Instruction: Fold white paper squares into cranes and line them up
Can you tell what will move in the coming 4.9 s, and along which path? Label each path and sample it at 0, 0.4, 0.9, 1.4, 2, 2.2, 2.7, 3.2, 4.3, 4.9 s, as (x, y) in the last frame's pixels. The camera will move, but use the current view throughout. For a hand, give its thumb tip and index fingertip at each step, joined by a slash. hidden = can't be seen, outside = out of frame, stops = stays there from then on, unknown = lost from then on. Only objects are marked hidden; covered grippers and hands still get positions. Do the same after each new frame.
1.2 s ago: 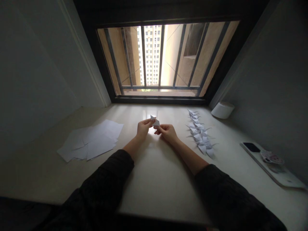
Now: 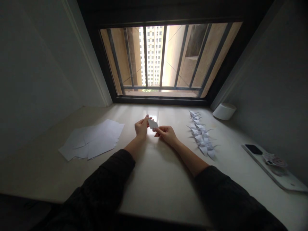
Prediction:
partly folded white paper crane: (153, 124) (159, 119) (156, 120) stops
left hand: (149, 116)/(151, 118) (148, 115)/(151, 117) (156, 119)/(157, 121) (157, 121)/(158, 122) (156, 121)/(157, 123) (155, 121)/(156, 121) (157, 120)/(158, 117) (160, 123)/(158, 116) (157, 121)/(157, 115) (156, 120)/(157, 116)
right hand: (154, 129)/(154, 133) (161, 123)/(159, 125) (160, 125)/(160, 119) (163, 122)/(160, 123) (159, 126)/(159, 123) (158, 127)/(159, 123) (163, 122)/(162, 125) (162, 123)/(161, 125) (162, 123)/(163, 118) (161, 126)/(159, 121)

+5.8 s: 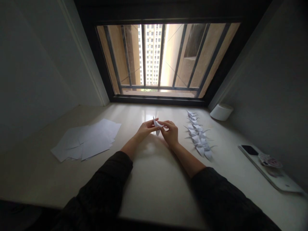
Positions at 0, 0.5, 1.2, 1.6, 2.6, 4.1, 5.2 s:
partly folded white paper crane: (157, 125) (151, 125) (154, 122) (153, 120) (153, 121) (155, 123) (158, 123)
left hand: (160, 128)/(159, 119) (152, 126)/(152, 119) (154, 121)/(154, 116) (156, 125)/(155, 119) (156, 125)/(151, 114) (155, 124)/(155, 119) (158, 125)/(158, 121)

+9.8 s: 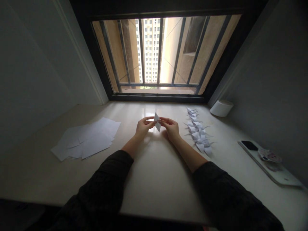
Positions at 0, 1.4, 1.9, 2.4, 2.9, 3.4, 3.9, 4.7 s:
left hand: (157, 122)/(155, 118) (155, 119)/(155, 120) (155, 118)/(155, 119) (152, 116)/(154, 117) (150, 115)/(151, 117) (153, 117)/(154, 116) (150, 115)/(152, 116) (153, 117)/(155, 119)
right hand: (159, 121)/(160, 118) (156, 123)/(156, 126) (155, 123)/(155, 126) (155, 123)/(155, 126) (154, 125)/(155, 128) (156, 123)/(157, 128) (154, 124)/(156, 129) (155, 124)/(155, 127)

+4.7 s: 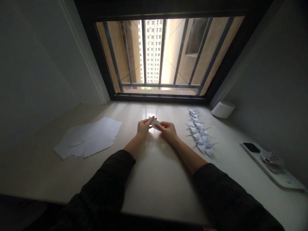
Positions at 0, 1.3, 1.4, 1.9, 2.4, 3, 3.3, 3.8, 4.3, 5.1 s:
right hand: (156, 124)/(156, 128) (156, 124)/(156, 124) (156, 124)/(157, 122) (157, 123)/(157, 119) (157, 125)/(158, 118) (158, 124)/(159, 118) (159, 123)/(158, 120) (159, 123)/(158, 121) (160, 121)/(160, 121) (161, 120)/(161, 121)

